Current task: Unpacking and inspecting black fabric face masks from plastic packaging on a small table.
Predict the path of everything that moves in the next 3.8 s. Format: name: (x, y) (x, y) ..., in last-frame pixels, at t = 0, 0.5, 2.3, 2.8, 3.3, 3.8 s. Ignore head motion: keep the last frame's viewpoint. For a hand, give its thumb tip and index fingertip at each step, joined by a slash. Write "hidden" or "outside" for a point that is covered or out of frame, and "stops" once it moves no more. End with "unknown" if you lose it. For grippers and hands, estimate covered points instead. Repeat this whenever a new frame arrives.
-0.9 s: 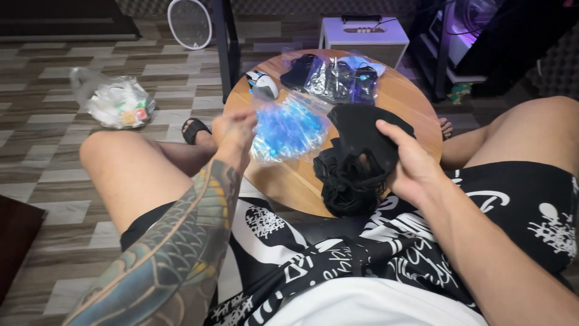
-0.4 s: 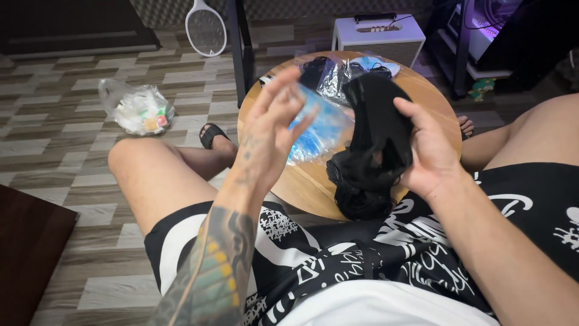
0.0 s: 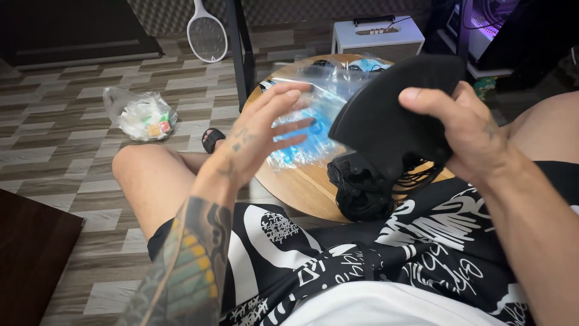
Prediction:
stack of black fabric face masks: (394, 118) (383, 129) (393, 113) (377, 109) (387, 105) (393, 91)
clear plastic bag: (321, 92) (331, 82) (398, 107) (391, 104) (403, 102) (408, 87)
left hand: (299, 95)/(313, 92) (307, 86)/(308, 57) (370, 32)/outside (375, 80)/(375, 94) (386, 76)/(392, 89) (395, 82)/(389, 84)
right hand: (404, 95)/(391, 96) (388, 122)/(376, 118) (417, 104)/(412, 112) (401, 95)/(375, 94) (426, 87)/(397, 87) (448, 84)/(422, 77)

